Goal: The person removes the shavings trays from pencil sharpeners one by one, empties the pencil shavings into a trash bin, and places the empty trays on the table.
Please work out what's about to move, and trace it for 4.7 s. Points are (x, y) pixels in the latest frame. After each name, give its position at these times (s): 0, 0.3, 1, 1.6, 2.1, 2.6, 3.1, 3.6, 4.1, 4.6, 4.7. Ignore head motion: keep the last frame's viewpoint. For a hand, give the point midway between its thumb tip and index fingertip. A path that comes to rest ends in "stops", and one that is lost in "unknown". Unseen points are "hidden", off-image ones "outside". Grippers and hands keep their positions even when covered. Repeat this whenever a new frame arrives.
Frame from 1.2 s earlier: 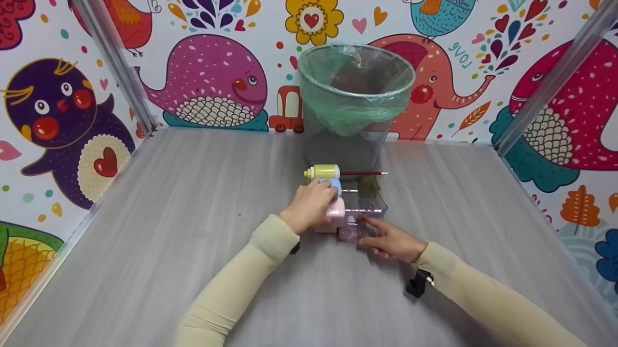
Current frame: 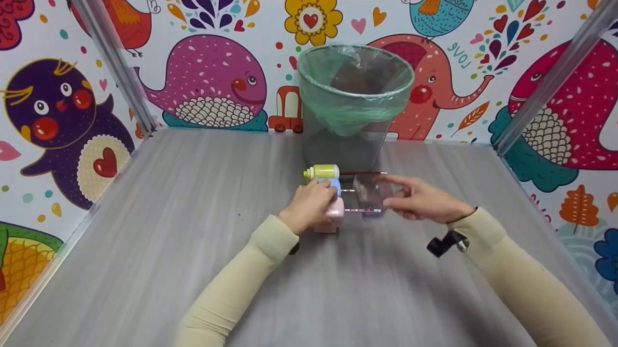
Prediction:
clear pink shavings tray: (375, 195) (387, 139) (395, 77) (396, 75) (387, 68) (379, 70) (375, 71) (376, 66) (370, 70) stops
right hand: (378, 197) (390, 146) (398, 83) (398, 78) (389, 68) (387, 70) (383, 71) (385, 67) (377, 67) stops

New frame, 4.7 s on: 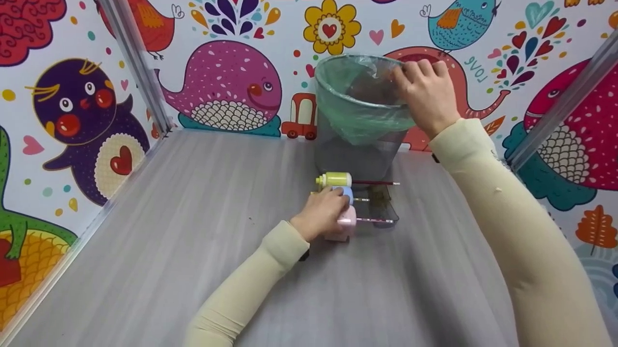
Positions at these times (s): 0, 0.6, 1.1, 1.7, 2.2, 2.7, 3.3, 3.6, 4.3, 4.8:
clear pink shavings tray: (388, 84) (422, 84) (426, 153) (402, 238) (387, 237) stops
right hand: (397, 83) (415, 85) (427, 162) (408, 251) (391, 259) (392, 257) (388, 254) (386, 254) (394, 232) (384, 219)

